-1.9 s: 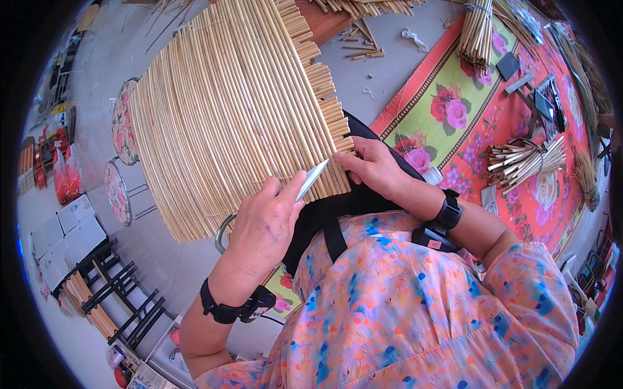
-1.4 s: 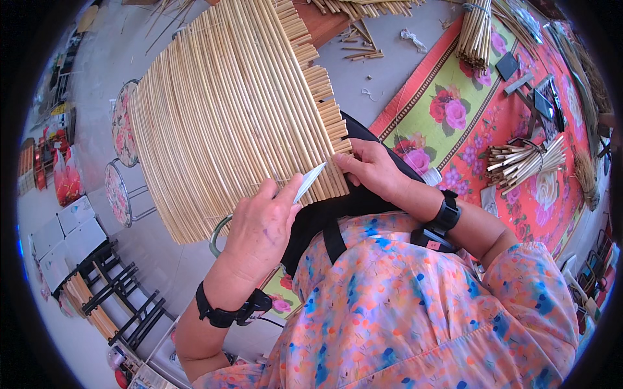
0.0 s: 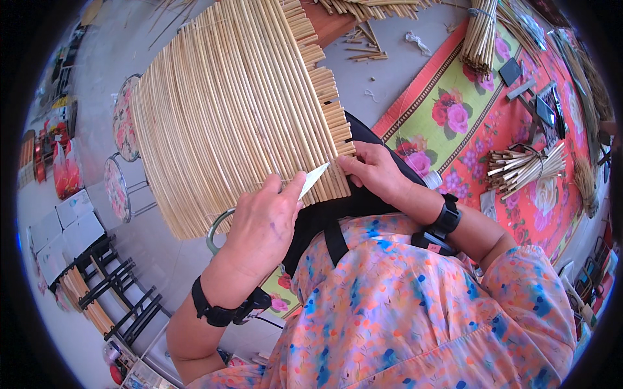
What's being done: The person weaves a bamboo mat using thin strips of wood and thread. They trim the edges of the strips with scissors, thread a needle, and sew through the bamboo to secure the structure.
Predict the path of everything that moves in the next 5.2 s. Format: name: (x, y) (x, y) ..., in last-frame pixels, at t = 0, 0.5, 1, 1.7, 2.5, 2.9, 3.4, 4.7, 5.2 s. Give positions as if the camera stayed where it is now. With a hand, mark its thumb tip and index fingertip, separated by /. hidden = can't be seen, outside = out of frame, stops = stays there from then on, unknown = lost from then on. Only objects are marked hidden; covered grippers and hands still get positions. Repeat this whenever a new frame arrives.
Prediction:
green-handled scissors: (305, 187) (304, 187) (304, 182) (304, 185) (305, 182) (307, 179) (306, 177) (316, 174) (308, 176)
left hand: (295, 206)/(300, 178) (298, 207)/(303, 177) (294, 201)/(298, 173) (296, 201)/(302, 172) (294, 204)/(299, 173) (293, 200)/(300, 171) (292, 196)/(301, 169) (304, 192)/(309, 162) (295, 196)/(301, 167)
right hand: (339, 158)/(341, 164) (338, 158)/(339, 162) (338, 158)/(342, 164) (341, 155)/(343, 159) (340, 155)/(341, 159) (338, 157)/(342, 161) (340, 155)/(343, 160) (343, 150)/(335, 152) (343, 150)/(335, 152)

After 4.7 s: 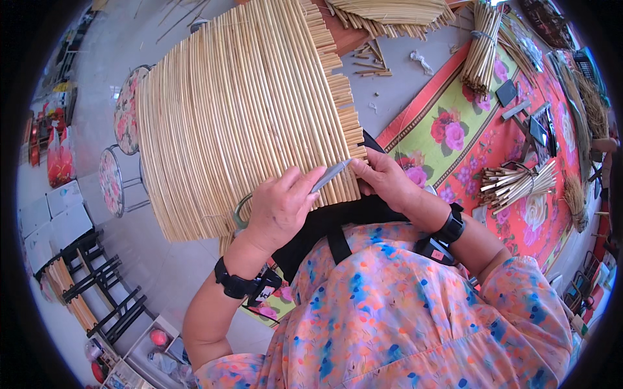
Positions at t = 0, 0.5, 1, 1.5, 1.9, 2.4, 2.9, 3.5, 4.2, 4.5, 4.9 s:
rectangular bamboo strip mat: (245, 119) (245, 120) (240, 131) (232, 140) (232, 124) (234, 120) (238, 117) stops
green-handled scissors: (320, 182) (312, 183) (205, 274) (273, 246) (278, 243) (273, 265) hidden hidden hidden hidden hidden
white thread with needle: hidden hidden hidden hidden (286, 180) (286, 180) (304, 173) (326, 165) stops
left hand: (311, 197)/(319, 169) (302, 200)/(311, 172) (204, 264)/(188, 261) (275, 249)/(268, 243) (279, 242)/(270, 239) (188, 257)/(181, 257) (325, 167)/(336, 154) (326, 166)/(325, 161) (322, 170)/(324, 165) (318, 160)/(317, 159) (324, 176)/(338, 163)
right hand: (351, 159)/(342, 161) (350, 159)/(342, 161) (354, 158)/(353, 165) (360, 157)/(360, 162) (343, 162)/(347, 168) (340, 167)/(342, 166) (333, 180)/(338, 167) stops

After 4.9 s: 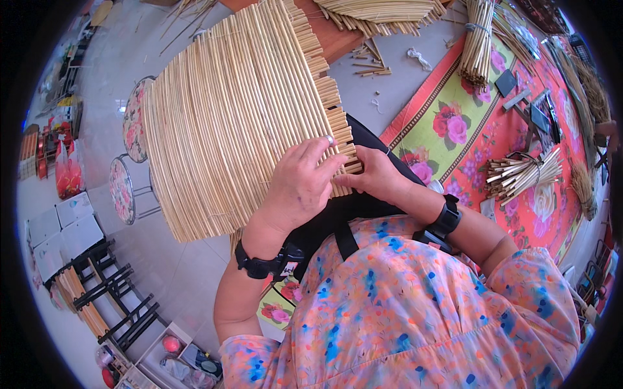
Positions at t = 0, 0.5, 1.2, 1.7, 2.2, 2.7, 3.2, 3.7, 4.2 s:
rectangular bamboo strip mat: (245, 120) (245, 119) (233, 120) (236, 121) (239, 124) (239, 120) (230, 123) (228, 130) (232, 125)
white thread with needle: (329, 164) (331, 165) (335, 174) (325, 170) (318, 153) (332, 156) (295, 176) (302, 173) (325, 176)
left hand: (327, 172)/(340, 159) (330, 168)/(333, 160) (328, 181)/(325, 178) (320, 167)/(318, 169) (310, 175)/(308, 158) (327, 167)/(325, 165) (343, 173)/(337, 169) (355, 176)/(351, 167) (308, 185)/(307, 182)
right hand: (335, 180)/(343, 167) (334, 180)/(342, 165) (335, 181)/(345, 169) (337, 178)/(350, 164) (335, 178)/(346, 165) (336, 178)/(350, 167) (346, 172)/(353, 164) (346, 172)/(351, 163) (335, 181)/(345, 169)

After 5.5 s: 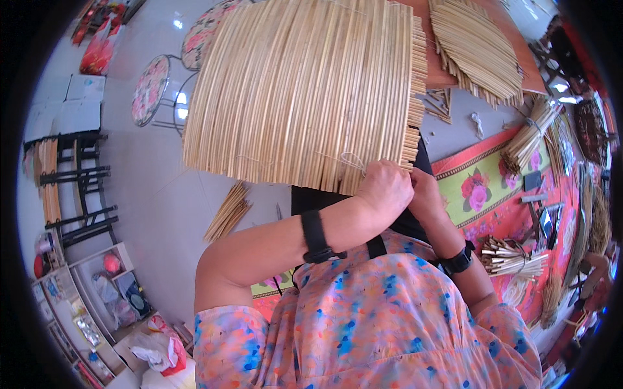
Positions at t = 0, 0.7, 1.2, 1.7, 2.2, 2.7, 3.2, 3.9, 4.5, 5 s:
rectangular bamboo strip mat: (306, 92) (312, 94) (310, 90) (311, 36) hidden hidden hidden hidden hidden hidden
white thread with needle: (352, 162) (376, 146) (355, 113) (355, 113) (355, 113) outside outside outside outside outside
left hand: (398, 184)/(394, 181) (360, 114)/(384, 99) (348, 206)/(362, 165) (308, 126)/(320, 93) unknown
right hand: (394, 183)/(399, 180) (384, 184)/(389, 176) (385, 183)/(388, 180) (439, 160)/(411, 129) outside unknown

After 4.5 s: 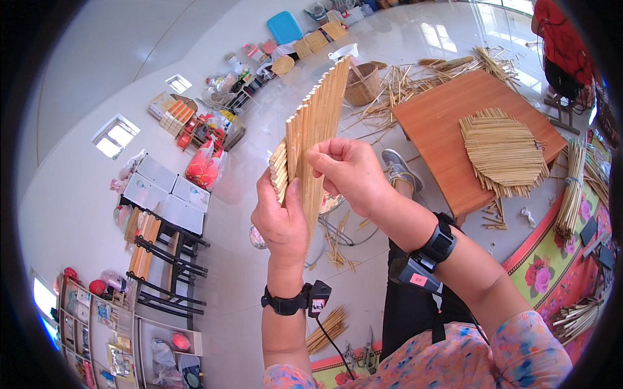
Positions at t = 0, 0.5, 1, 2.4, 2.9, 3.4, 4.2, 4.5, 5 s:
rectangular bamboo strip mat: (311, 134) (331, 130) (326, 134) (353, 131) (358, 153) (366, 172) (364, 150) (362, 149) (383, 180)
white thread with needle: (307, 154) (325, 153) (325, 162) (351, 153) (403, 179) (406, 206) (371, 195) (371, 177) (421, 180)
left hand: (294, 180)/(275, 166) (321, 181)/(307, 166) (310, 182)/(294, 164) (338, 191)/(325, 175) (353, 205)/(343, 191) (374, 216)/(369, 203) (349, 209)/(335, 197) (348, 212)/(332, 201) (389, 235)/(389, 220)
right hand: (310, 153)/(309, 161) (329, 155)/(328, 161) (332, 159)/(330, 170) (358, 159)/(363, 154) (412, 195)/(414, 183) (409, 213)/(412, 211) (478, 141)/(486, 132) (395, 183)/(390, 166) (418, 218)/(415, 212)

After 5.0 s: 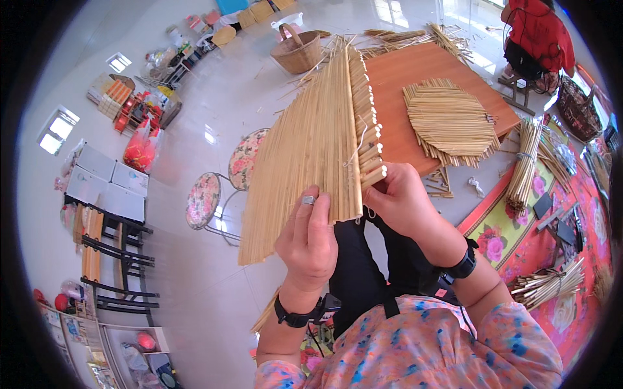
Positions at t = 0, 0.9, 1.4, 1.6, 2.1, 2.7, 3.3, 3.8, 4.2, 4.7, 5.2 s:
rectangular bamboo strip mat: (311, 146) (339, 202) (342, 200) (341, 199) (348, 198) (349, 200) (343, 190) (339, 203) (343, 199) stops
white thread with needle: (358, 146) (399, 199) (412, 217) (410, 218) (403, 218) hidden hidden (383, 239) (390, 242) (389, 246) (392, 242)
left hand: (321, 209)/(320, 193) (393, 261)/(391, 246) (420, 237)/(414, 226) (413, 234)/(411, 230) (400, 222)/(400, 221) (390, 250)/(397, 237) (387, 231)/(393, 218) (372, 247)/(372, 231) (384, 245)/(386, 241) (380, 246)/(375, 245) (385, 241)/(385, 236)
right hand: (355, 188)/(351, 182) (404, 252)/(400, 240) (409, 260)/(405, 255) (406, 263)/(401, 258) (406, 256)/(400, 249) (407, 256)/(401, 251) (444, 239)/(440, 227) (412, 248)/(404, 245) (402, 257)/(395, 259) (395, 252)/(389, 255) (392, 254)/(389, 257)

